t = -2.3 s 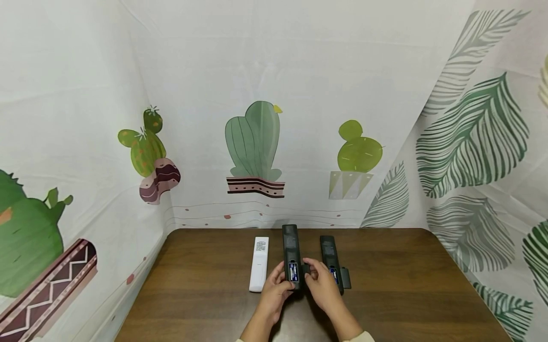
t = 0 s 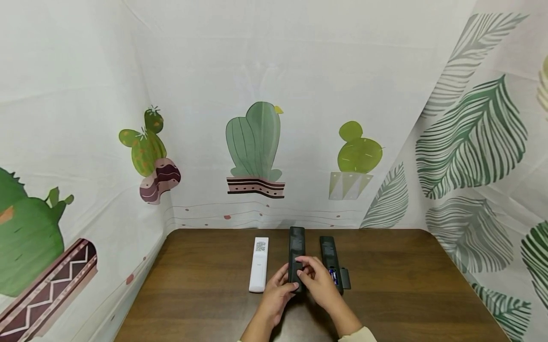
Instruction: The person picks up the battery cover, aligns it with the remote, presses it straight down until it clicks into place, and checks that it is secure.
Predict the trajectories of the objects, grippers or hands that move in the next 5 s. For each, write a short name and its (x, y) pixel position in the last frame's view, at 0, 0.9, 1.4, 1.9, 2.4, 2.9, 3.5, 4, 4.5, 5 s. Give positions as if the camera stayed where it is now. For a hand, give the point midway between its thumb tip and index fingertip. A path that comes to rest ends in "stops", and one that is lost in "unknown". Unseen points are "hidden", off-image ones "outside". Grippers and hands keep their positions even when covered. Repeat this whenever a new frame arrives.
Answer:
right hand: (298, 267) (299, 267) (304, 259) (306, 258) (303, 258) stops

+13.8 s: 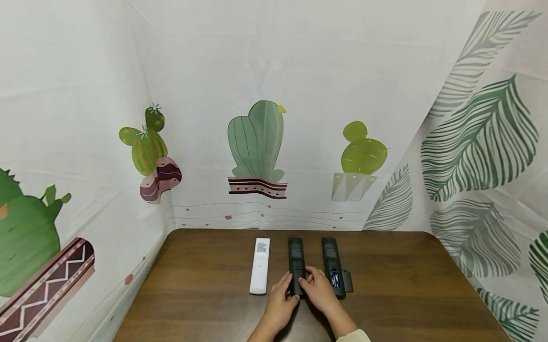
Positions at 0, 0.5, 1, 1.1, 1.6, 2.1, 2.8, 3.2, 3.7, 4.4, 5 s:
left hand: (297, 286) (298, 285) (297, 284) (296, 282) (294, 276) (301, 276) (308, 279) (312, 281) (317, 282) (323, 280) (329, 281)
right hand: (304, 274) (304, 275) (305, 274) (305, 274) (309, 270) (316, 266) (328, 264) (334, 266) (341, 267) (348, 269) (351, 273)

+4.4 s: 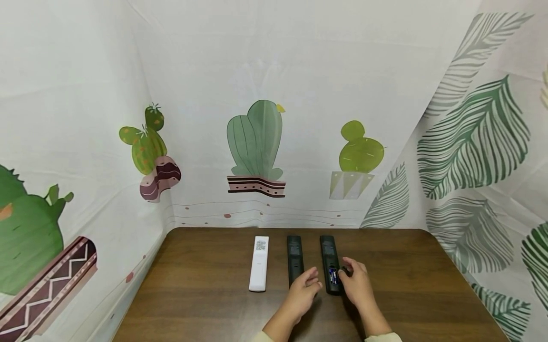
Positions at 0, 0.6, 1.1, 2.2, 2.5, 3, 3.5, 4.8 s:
left hand: (322, 277) (328, 278) (331, 282) (331, 279) stops

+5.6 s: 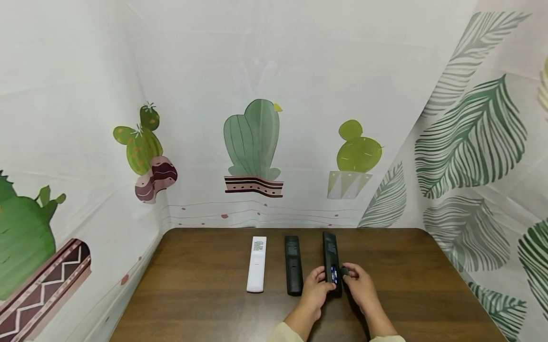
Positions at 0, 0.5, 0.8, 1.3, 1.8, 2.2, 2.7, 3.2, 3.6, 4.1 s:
black remote control: (332, 263) (330, 258) (326, 255) (322, 254) (318, 254) (315, 253) (311, 254) stops
black battery cover: (345, 272) (344, 269) (344, 267) (340, 265) (336, 264) (332, 263) (327, 263) (322, 262) (316, 261) (311, 261)
left hand: (333, 278) (330, 274) (327, 272) (321, 271) (316, 272) (314, 273) (310, 273) stops
right hand: (347, 272) (347, 269) (346, 266) (341, 262) (337, 262) (333, 262) (327, 262) (322, 261) (316, 261) (311, 261)

